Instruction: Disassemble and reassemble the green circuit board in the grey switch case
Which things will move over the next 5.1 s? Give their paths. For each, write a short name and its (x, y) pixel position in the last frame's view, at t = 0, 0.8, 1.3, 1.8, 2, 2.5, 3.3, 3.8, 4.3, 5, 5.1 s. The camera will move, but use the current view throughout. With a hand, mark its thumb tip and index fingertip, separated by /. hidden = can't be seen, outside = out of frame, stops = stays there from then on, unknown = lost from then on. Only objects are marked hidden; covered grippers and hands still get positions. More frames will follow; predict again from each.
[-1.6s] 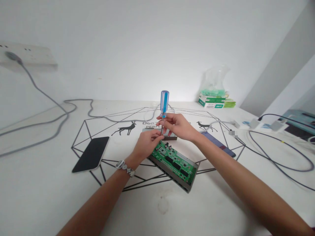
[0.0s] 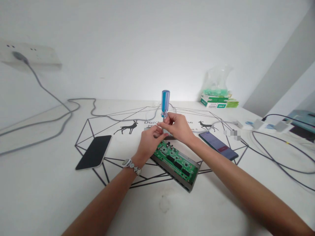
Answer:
right hand: (159, 124)/(167, 126) (160, 125)/(162, 128) (161, 125)/(163, 128) (163, 118)/(164, 116) (163, 118)/(165, 118) (162, 119)/(167, 118) (163, 119)/(169, 117) (160, 118)/(167, 118) (162, 119)/(172, 121) stops

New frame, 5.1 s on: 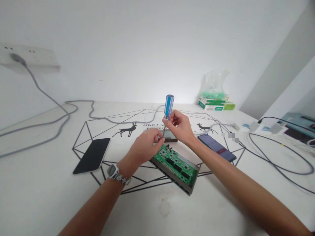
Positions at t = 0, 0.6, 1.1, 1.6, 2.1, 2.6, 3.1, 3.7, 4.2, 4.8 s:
blue-handled screwdriver: (167, 116) (195, 115) (192, 150) (188, 158) (184, 180) stops
grey switch case base with green circuit board: (174, 167) (167, 165) (172, 171) (166, 172) (163, 170) (161, 162) (156, 156) (154, 157) (152, 160) (174, 136)
grey metal switch case cover: (166, 136) (166, 136) (166, 136) (166, 136) (158, 137) (178, 125) (170, 142) (166, 145) (164, 148) (163, 140)
left hand: (164, 141)/(162, 141) (193, 173)/(180, 180) (163, 152)/(147, 163) (155, 162)/(144, 168) (152, 158)/(143, 164) (153, 148)/(151, 148) (151, 137)/(145, 132) (148, 136)/(143, 130) (145, 136)/(143, 131) (145, 132)/(147, 132)
right hand: (163, 119)/(171, 123) (189, 114)/(191, 122) (186, 148)/(192, 152) (182, 154)/(190, 159) (170, 142)/(167, 138) (185, 125)/(189, 121) (186, 136)/(185, 147) (183, 142)/(180, 151) (176, 145)/(178, 153) (174, 155)/(176, 142)

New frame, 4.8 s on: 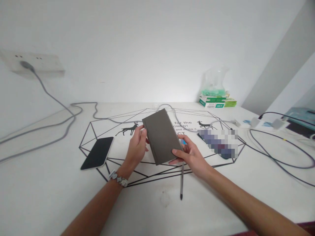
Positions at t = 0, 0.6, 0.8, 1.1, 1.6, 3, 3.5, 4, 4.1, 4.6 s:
blue-handled screwdriver: (182, 172) (182, 172) (182, 172) (182, 172) (182, 172) (182, 157) (184, 144) (205, 124) (208, 125) (211, 127)
grey switch case base with green circuit board: (173, 133) (162, 135) (159, 137) (158, 138) (161, 138) (156, 139) stops
grey metal switch case cover: (162, 136) (160, 136) (156, 139) (155, 141) (159, 142) (167, 148) stops
left hand: (146, 130)/(148, 130) (145, 143)/(145, 144) (141, 140)/(142, 141) (142, 142)/(143, 145) (142, 142)/(143, 146) (164, 144)/(165, 142) (166, 143)/(168, 139) (165, 146)/(168, 141) (165, 146)/(169, 142) (165, 148)/(170, 144)
right hand: (172, 150)/(175, 139) (178, 148)/(171, 135) (178, 149)/(167, 137) (178, 149)/(166, 138) (181, 148)/(171, 137) (173, 159)/(184, 165) (182, 147)/(188, 154) (188, 133)/(190, 136) (189, 133)/(189, 135) (187, 136)/(190, 137)

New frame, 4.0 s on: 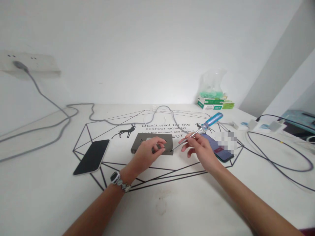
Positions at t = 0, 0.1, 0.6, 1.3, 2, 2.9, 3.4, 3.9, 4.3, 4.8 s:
blue-handled screwdriver: (202, 128) (205, 129) (208, 132) (205, 132) (173, 110) (167, 117) stops
left hand: (162, 150)/(165, 145) (162, 150)/(166, 145) (162, 151)/(166, 147) (162, 153)/(167, 148) (162, 146)/(163, 144) (165, 144)/(164, 145) (165, 145)/(165, 145) (167, 142)/(165, 141) (166, 142)/(168, 141) (169, 143)/(164, 141)
right hand: (185, 136)/(187, 140) (186, 136)/(187, 138) (184, 140)/(187, 140) (182, 141)/(185, 141) (165, 123)/(165, 119) (164, 127)/(163, 128) (164, 131)/(161, 127) (162, 133)/(165, 133) (164, 132)/(160, 127) (162, 131)/(167, 133)

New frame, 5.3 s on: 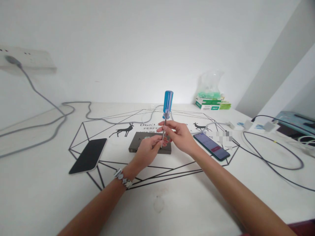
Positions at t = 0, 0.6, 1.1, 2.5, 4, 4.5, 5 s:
blue-handled screwdriver: (166, 116) (165, 116) (163, 117) (168, 116) (182, 129) (186, 126) (188, 125)
grey switch case base with green circuit board: (151, 142) (151, 142) (151, 142) (151, 142) (152, 143) (157, 142) (153, 163)
grey metal switch case cover: (160, 153) (160, 153) (160, 153) (160, 153) (160, 153) (167, 152) (156, 187)
left hand: (164, 142)/(167, 143) (164, 142)/(165, 143) (167, 143)/(164, 140) (153, 148)/(159, 151) (153, 150)/(159, 139) (163, 154)/(154, 136) (162, 153)/(163, 143)
right hand: (163, 127)/(159, 126) (158, 130)/(160, 130) (160, 130)/(162, 132) (162, 133)/(166, 135) (173, 137)/(178, 137) (175, 135)/(178, 134) (179, 131)/(181, 132)

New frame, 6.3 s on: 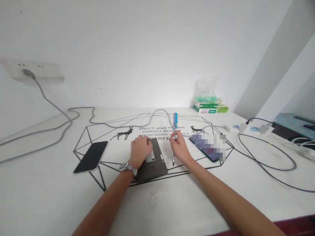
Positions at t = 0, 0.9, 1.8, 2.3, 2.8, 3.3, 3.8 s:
blue-handled screwdriver: (175, 131) (175, 131) (161, 110) (161, 116) (163, 119) stops
grey switch case base with green circuit board: (151, 161) (152, 165) (152, 166) stops
grey metal switch case cover: (153, 178) (154, 183) (154, 184) stops
left hand: (148, 142)/(149, 141) (159, 144)/(152, 142) (161, 139)/(163, 140) (161, 142)/(163, 144) stops
right hand: (170, 139)/(171, 137) (170, 134)/(171, 137) (157, 120)/(155, 115) (157, 126)/(154, 120) (160, 128)/(157, 121) (161, 129)/(161, 128) (159, 130)/(160, 130)

